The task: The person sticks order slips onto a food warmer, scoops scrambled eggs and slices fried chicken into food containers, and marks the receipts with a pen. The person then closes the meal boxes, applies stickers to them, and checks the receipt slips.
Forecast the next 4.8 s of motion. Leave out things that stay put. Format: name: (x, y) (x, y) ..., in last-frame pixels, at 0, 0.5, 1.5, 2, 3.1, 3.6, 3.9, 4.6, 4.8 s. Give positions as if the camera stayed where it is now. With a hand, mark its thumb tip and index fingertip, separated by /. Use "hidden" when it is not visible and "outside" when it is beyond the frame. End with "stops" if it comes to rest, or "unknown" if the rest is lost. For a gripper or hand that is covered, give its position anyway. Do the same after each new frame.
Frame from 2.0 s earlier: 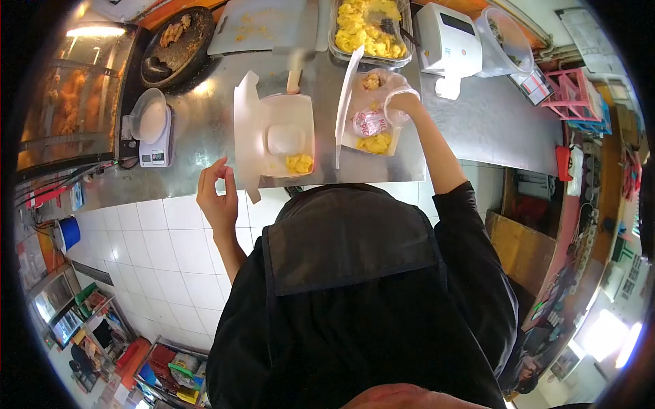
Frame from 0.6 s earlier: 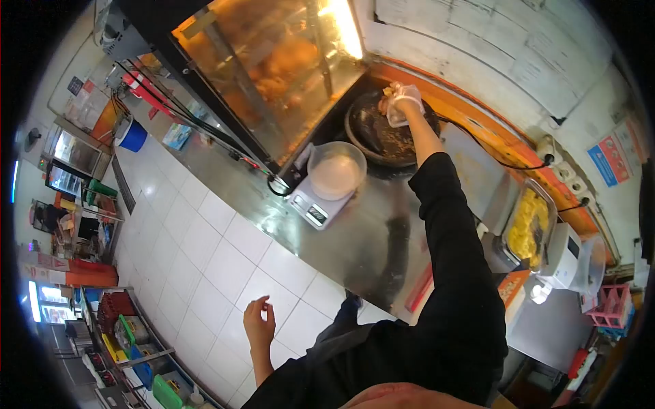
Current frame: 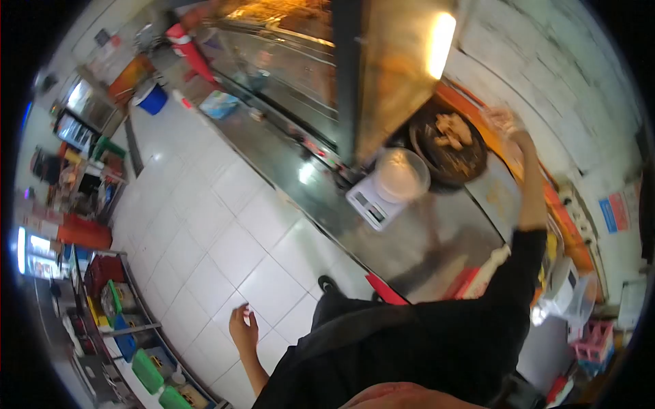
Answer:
fried chicken cutlet: hidden hidden hidden hidden (193, 77) (300, 236) (481, 261) (501, 200) (504, 207)
sliding glass warmer door: hidden (191, 47) (184, 36) (212, 36) (224, 46) (243, 43) (253, 40) hidden hidden
left hand: (249, 311)/(247, 303) (221, 95)/(220, 93) (189, 48)/(198, 28) (201, 53)/(215, 36) (226, 50)/(223, 43) (209, 41)/(198, 30) (230, 71)/(213, 72) (326, 153)/(299, 144) (383, 161)/(367, 149)
right hand: (493, 121)/(489, 111) (419, 187)/(419, 180) (164, 60)/(164, 56) (207, 10)/(208, 5) (163, 79)/(157, 72) (264, 195)/(252, 200) (499, 255)/(502, 252) (509, 202)/(513, 196) (512, 234)/(515, 233)

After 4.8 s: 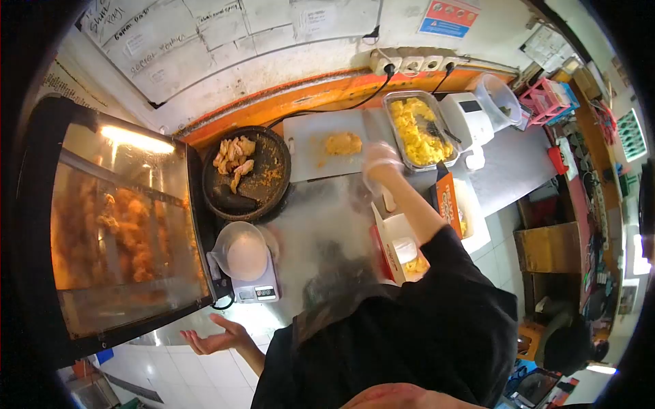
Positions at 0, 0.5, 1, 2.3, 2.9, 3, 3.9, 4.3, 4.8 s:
fried chicken cutlet: (343, 144) (343, 144) (343, 144) (343, 144) (343, 144) (343, 144) (343, 144) (343, 144) (329, 137)
white-handled knife: (372, 138) (385, 156) (354, 156) (343, 156) (346, 156) (345, 153) (362, 152) (382, 146) (383, 153)
left hand: (206, 313)/(190, 331) (311, 148)/(303, 129) (354, 108)/(354, 105) (336, 108)/(338, 102) (341, 107)/(345, 102) (340, 106)/(342, 100) (357, 113)/(361, 107) (319, 94)/(316, 86) (306, 213)/(304, 207)
right hand: (371, 163)/(372, 156) (383, 168)/(385, 172) (362, 166)/(369, 179) (366, 179)/(358, 169) (356, 171)/(361, 169) (356, 160)/(361, 170) (371, 156)/(379, 170) (385, 167)/(392, 172) (336, 141)/(348, 129)

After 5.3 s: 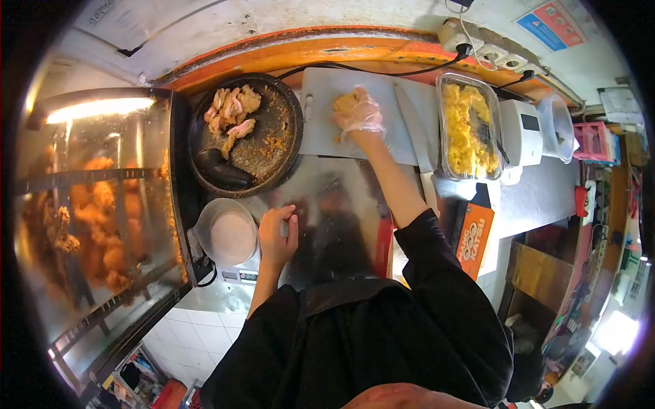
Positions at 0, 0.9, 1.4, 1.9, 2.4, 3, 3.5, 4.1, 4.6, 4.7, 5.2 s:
red and white meal box: (391, 251) (391, 251) (391, 251) (391, 251) (391, 251) (391, 251) (391, 251) (404, 251) (512, 242) (531, 233) (535, 207)
orange-lidded meal box: (474, 238) (474, 238) (474, 238) (474, 238) (474, 238) (474, 238) (474, 238) (470, 230) (522, 227) (530, 222) (547, 203)
fried chicken cutlet: (351, 106) (514, 226) (480, 225) (484, 228) (484, 228) (484, 228) (484, 228) (478, 217) (524, 214) (533, 210) (546, 190)
order receipt with green marks: hidden hidden hidden hidden hidden hidden hidden hidden (500, 221) (521, 217) (537, 203)
left hand: (293, 216)/(291, 208) (297, 284)/(291, 273) (316, 315)/(312, 308) (322, 335)/(316, 331) (437, 347)/(439, 361) unknown
right hand: (335, 117)/(360, 91) (499, 220)/(511, 201) (475, 226)/(475, 206) (497, 213)/(497, 205) (449, 269)/(460, 247) (389, 358)/(378, 337) (380, 375)/(371, 358) (484, 232)/(485, 223) (530, 228)/(526, 216) (537, 222)/(533, 212) (585, 175)/(583, 173)

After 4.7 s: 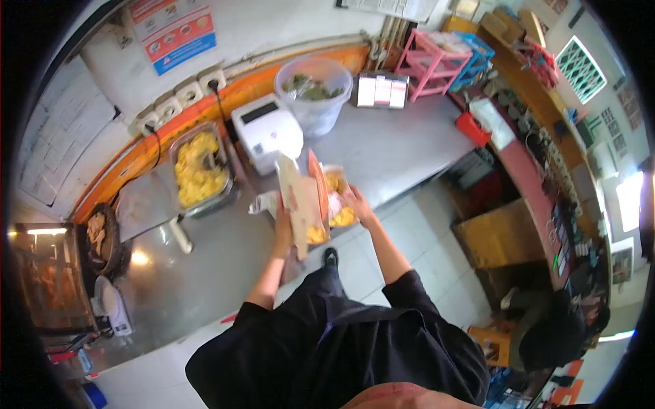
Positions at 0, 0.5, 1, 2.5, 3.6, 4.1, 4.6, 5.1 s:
red and white meal box: (305, 210) (356, 176) stops
orange-lidded meal box: (337, 198) (385, 158) stops
fried chicken cutlet: (335, 184) (377, 151) stops
order receipt with green marks: (264, 203) (324, 172) (324, 141) (337, 268) outside outside hidden hidden
clear packet of green sauce: hidden hidden (302, 83) (398, 138) hidden hidden hidden hidden
small clear condiment packet: hidden hidden hidden hidden hidden hidden (84, 366) (83, 383)
left hand: (286, 207)/(284, 195) (324, 172)/(321, 170) (341, 142)/(308, 133) (371, 248)/(321, 273) outside unknown
right hand: (345, 192)/(347, 185) (382, 90)/(383, 91) (312, 74)/(314, 71) (406, 149)/(390, 134) (171, 259)/(163, 255) (118, 371)/(110, 370) (93, 344)/(86, 343) (90, 364)/(90, 365)

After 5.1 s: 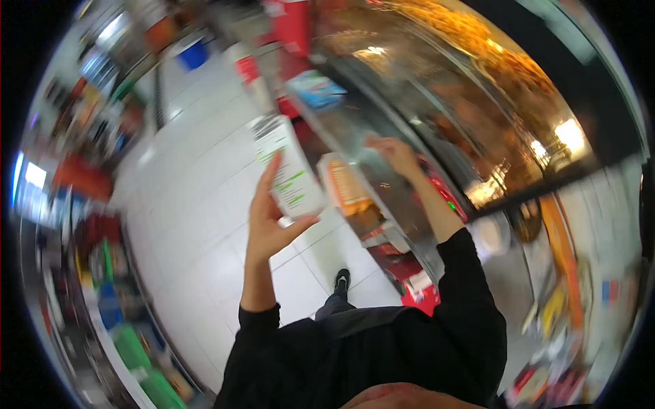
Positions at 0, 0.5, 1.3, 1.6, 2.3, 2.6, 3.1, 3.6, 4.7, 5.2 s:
orange-lidded meal box: (528, 396) (528, 396) (528, 396) (528, 396) (534, 405) outside stops
fried chicken cutlet: (530, 388) (530, 388) (530, 388) (530, 388) (532, 394) (534, 402) stops
order receipt with green marks: (287, 168) (508, 359) (532, 383) (550, 395) (539, 391) (544, 396) outside outside outside outside
clear packet of green sauce: hidden hidden (525, 400) (525, 400) (527, 405) outside hidden hidden hidden hidden
small clear condiment packet: (370, 141) (469, 384) (522, 394) stops
brown sauce sachet: hidden hidden hidden hidden (572, 393) (573, 404) outside (527, 407) hidden hidden
left hand: (319, 218)/(278, 154) (486, 382)/(510, 352) (531, 385)/(535, 379) (541, 405)/(547, 397) (531, 401)/(533, 396) (536, 405)/(540, 399) outside/(538, 407) outside outside outside
right hand: (380, 150)/(374, 146) (458, 387)/(455, 384) (525, 401)/(527, 396) outside (572, 394)/(574, 393) (571, 405)/(570, 404) outside/(535, 407) outside/(526, 407) outside outside

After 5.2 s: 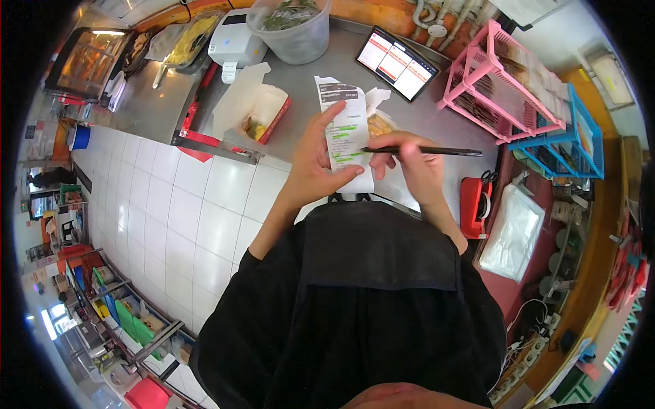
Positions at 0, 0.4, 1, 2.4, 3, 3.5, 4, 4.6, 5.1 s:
order receipt with green marks: (345, 133) (348, 135) (310, 127) (331, 138) (327, 139) (336, 136) (336, 129) (373, 134) (318, 101)
black pen: (422, 150) (387, 150) (453, 135) (389, 170) (415, 161) (388, 173) (407, 168) (425, 168) (507, 189)
left hand: (359, 168)/(344, 103) (360, 171)/(347, 106) (332, 158)/(294, 95) (345, 176)/(325, 109) (345, 173)/(332, 115) (352, 173)/(339, 111) (359, 174)/(333, 102) (383, 182)/(375, 110) (323, 114)/(320, 88)
right hand: (397, 152)/(376, 147) (350, 141)/(353, 135) (422, 116)/(430, 110) (356, 165)/(361, 156) (392, 147)/(393, 143) (360, 165)/(363, 158) (376, 160)/(379, 152) (401, 160)/(403, 155) (508, 190)/(514, 192)

